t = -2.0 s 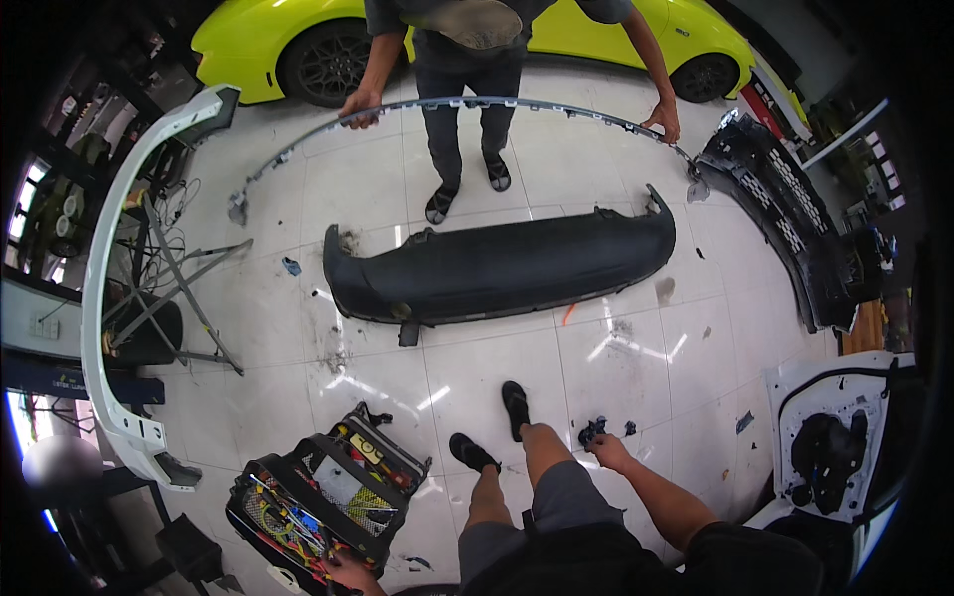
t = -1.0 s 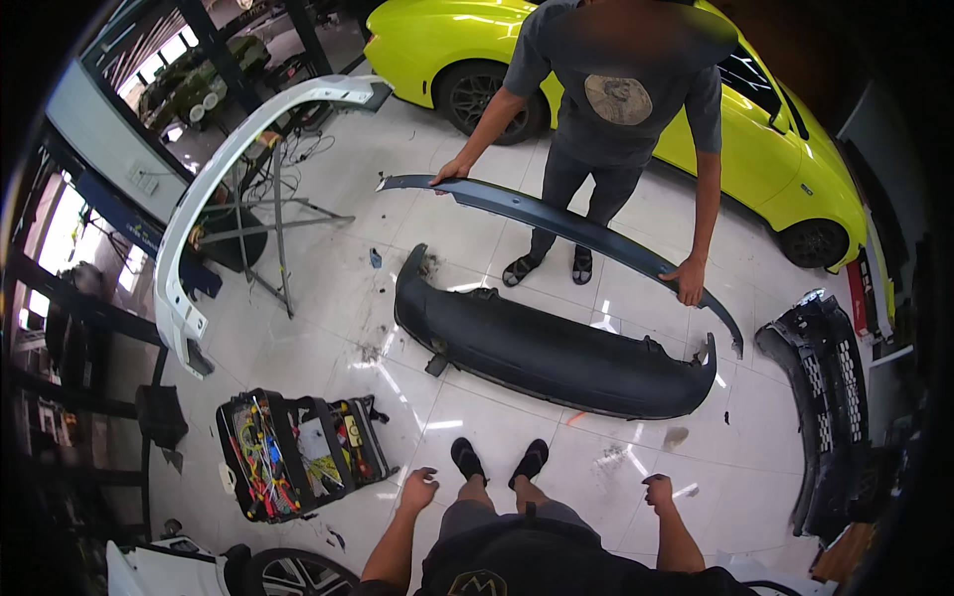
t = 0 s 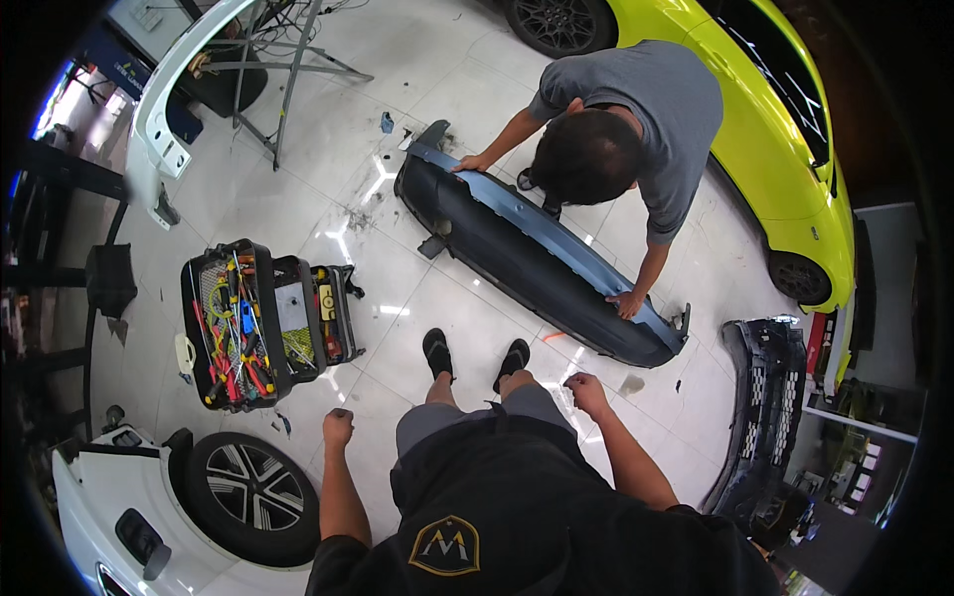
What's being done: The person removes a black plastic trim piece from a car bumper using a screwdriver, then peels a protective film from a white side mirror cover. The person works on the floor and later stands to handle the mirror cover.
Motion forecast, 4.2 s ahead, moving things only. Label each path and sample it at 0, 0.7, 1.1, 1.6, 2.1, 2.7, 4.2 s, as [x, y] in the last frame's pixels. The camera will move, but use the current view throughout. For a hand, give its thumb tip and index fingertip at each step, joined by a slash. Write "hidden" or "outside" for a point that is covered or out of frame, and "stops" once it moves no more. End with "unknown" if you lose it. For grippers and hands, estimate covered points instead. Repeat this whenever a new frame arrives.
long blue and white bumper trim: [549, 234] [495, 244] [508, 248] [524, 235] [539, 249] [469, 265] [426, 271]
left hand: [351, 412]/[350, 414] [539, 386]/[538, 385] [500, 349]/[500, 351] [504, 289]/[511, 294] [526, 261]/[532, 260] [498, 295]/[502, 291] [435, 362]/[450, 353]
right hand: [569, 382]/[567, 384] [550, 292]/[567, 271] [552, 280]/[566, 265] [550, 280]/[560, 282] [563, 269]/[565, 276] [561, 297]/[570, 280] [518, 365]/[523, 380]

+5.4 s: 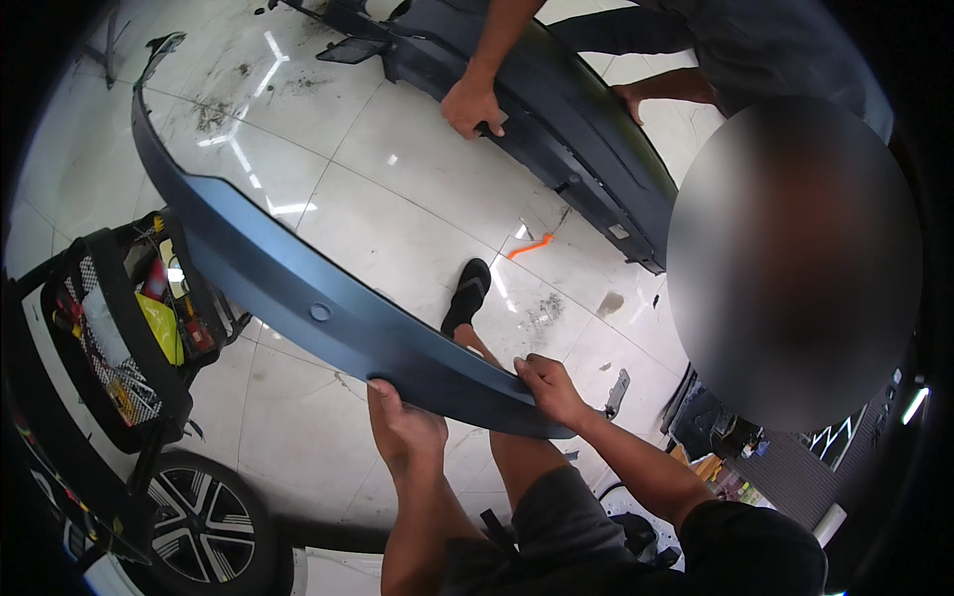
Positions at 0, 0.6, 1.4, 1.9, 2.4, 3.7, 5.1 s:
long blue and white bumper trim: [320, 308] [317, 318] [328, 307] [357, 220] [377, 209] [401, 213] [382, 168]
left hand: [369, 383]/[391, 351] [368, 385]/[389, 354] [375, 372]/[395, 339] [386, 265]/[404, 245] [382, 231]/[398, 215] [378, 215]/[396, 202] [392, 206]/[411, 191]
right hand: [519, 362]/[527, 383] [514, 366]/[515, 384] [515, 353]/[518, 371] [469, 230]/[483, 239] [506, 185]/[510, 188] [550, 199]/[551, 195] [440, 19]/[421, 1]

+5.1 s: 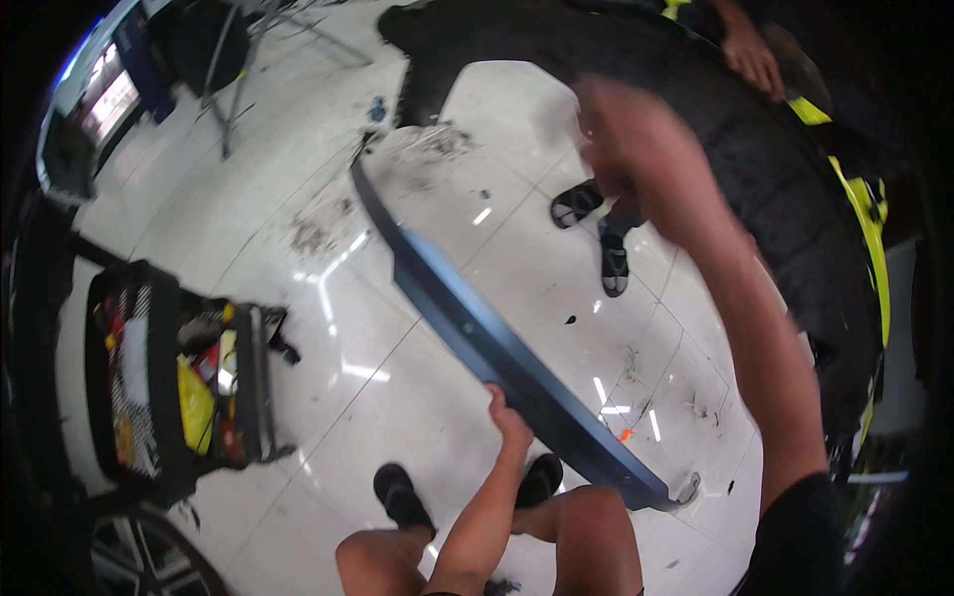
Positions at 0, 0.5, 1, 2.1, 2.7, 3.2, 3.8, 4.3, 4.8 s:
long blue and white bumper trim: [484, 343] [540, 350] hidden hidden hidden hidden hidden hidden hidden
left hand: [488, 384]/[511, 373] [558, 473]/[608, 453] outside unknown
right hand: [582, 150]/[561, 137] [808, 544]/[781, 583] unknown

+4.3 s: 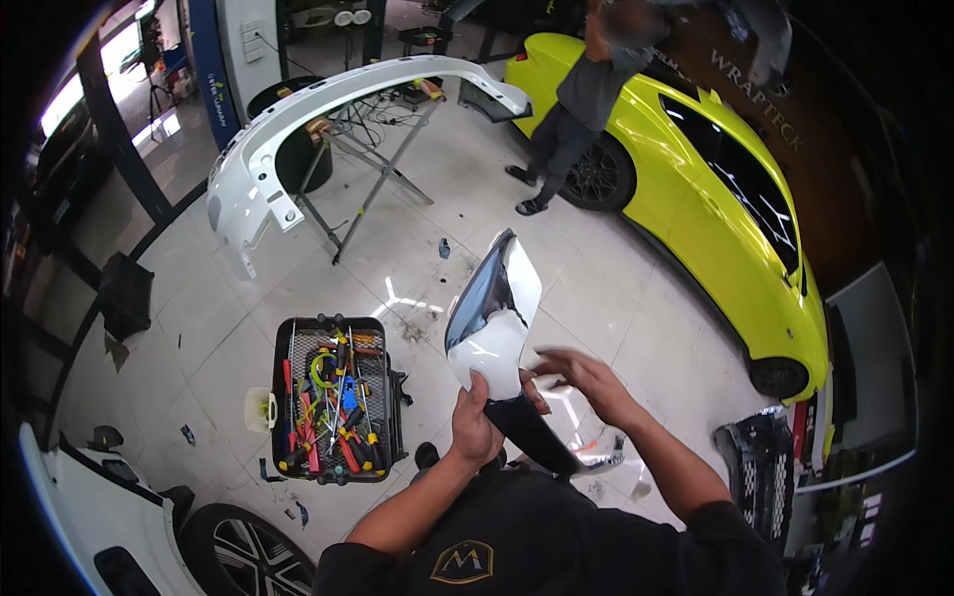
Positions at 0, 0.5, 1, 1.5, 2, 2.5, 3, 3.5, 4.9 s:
long blue and white bumper trim: [499, 372] [509, 367] [557, 364] [502, 331] [477, 294] [541, 298] [563, 300] [533, 315] [661, 312]
left hand: [466, 371]/[522, 370] [479, 409]/[498, 388] [568, 358]/[589, 303] [511, 276]/[524, 261] [467, 215]/[460, 217] [500, 233]/[482, 200] [542, 245]/[537, 251] [424, 279]/[420, 278] [580, 334]/[584, 361]
right hand: [571, 367]/[543, 351] [501, 370]/[492, 358] [495, 378]/[490, 366] [469, 343]/[460, 350] [461, 324]/[455, 334] [521, 314]/[514, 304] [536, 309]/[523, 309] [542, 323]/[536, 312] [702, 282]/[698, 266]

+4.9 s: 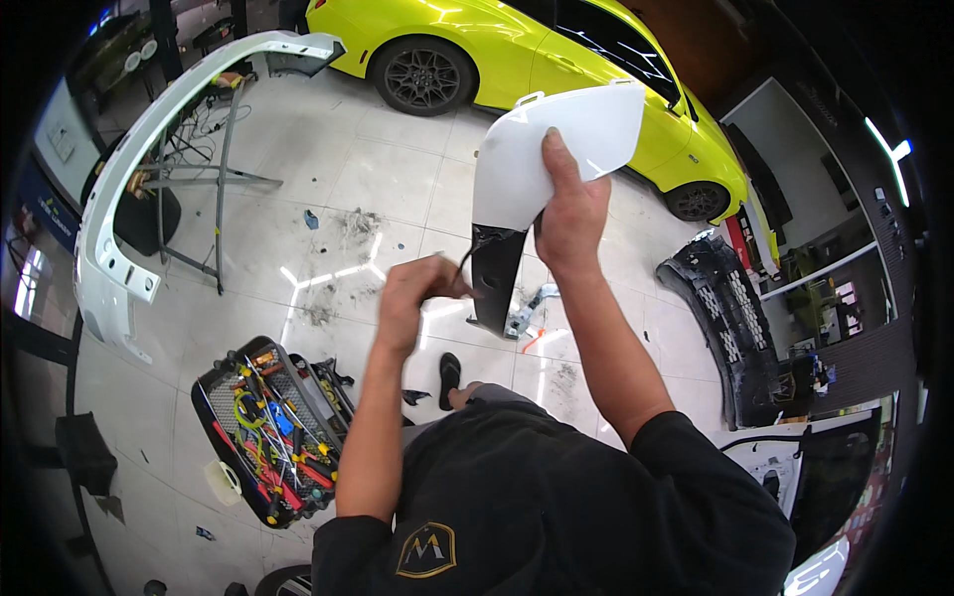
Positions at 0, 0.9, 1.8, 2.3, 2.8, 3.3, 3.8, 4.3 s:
long blue and white bumper trim: [514, 194] [633, 86] [597, 89] [629, 101] [622, 110] [612, 120] outside [525, 19]
left hand: [433, 260]/[454, 286] [573, 122]/[577, 114] [557, 185]/[520, 182] [620, 108]/[610, 101] [609, 104]/[597, 90] [598, 106]/[591, 99] outside/[521, 19] [493, 21]/[516, 52]
right hand: [553, 136]/[543, 119] [627, 76]/[609, 75] [577, 83]/[562, 83] [607, 132]/[593, 114] [623, 184]/[621, 218] [604, 192]/[603, 218] [597, 157]/[596, 164] [539, 129]/[543, 131]

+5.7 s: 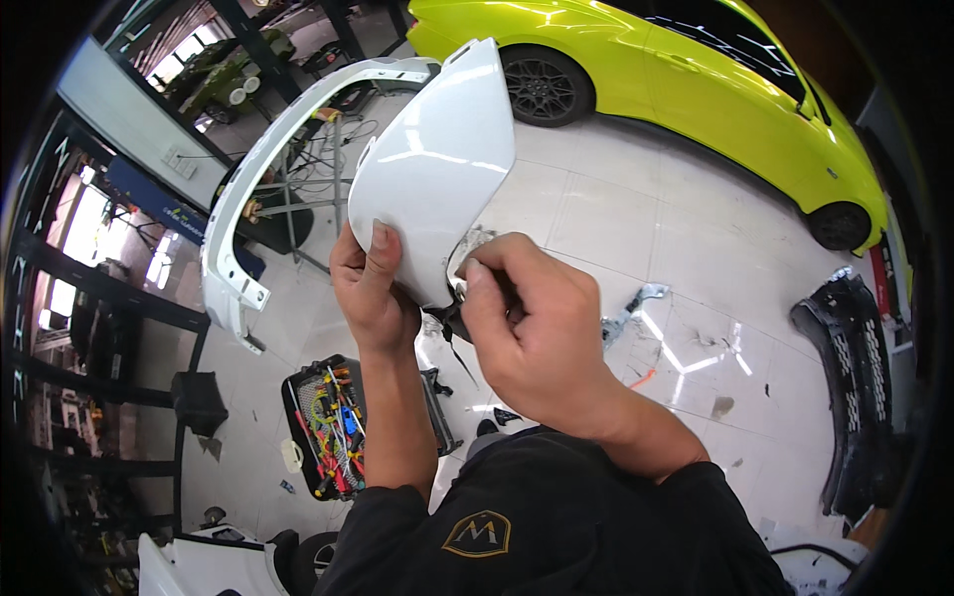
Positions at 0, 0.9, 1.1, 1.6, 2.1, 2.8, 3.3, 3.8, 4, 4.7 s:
long blue and white bumper trim: [429, 194] [619, 433] [627, 429] [609, 411] [606, 407] [592, 396] [605, 396] [602, 392] [600, 394] [591, 385]
left hand: [381, 231]/[393, 194] [541, 483]/[565, 419] [558, 471]/[570, 425] [541, 461]/[565, 401] [537, 454]/[555, 398] [524, 437]/[549, 381] [540, 445]/[558, 384] [535, 437]/[552, 382] [535, 442]/[551, 383] [528, 427]/[548, 374]
right hand: [477, 282]/[482, 274] [587, 501]/[582, 499] [598, 491]/[591, 494] [586, 484]/[588, 469] [580, 478]/[579, 478] [576, 466]/[575, 458] [587, 463]/[587, 460] [579, 461]/[579, 464] [578, 462]/[579, 468] [574, 456]/[579, 441]

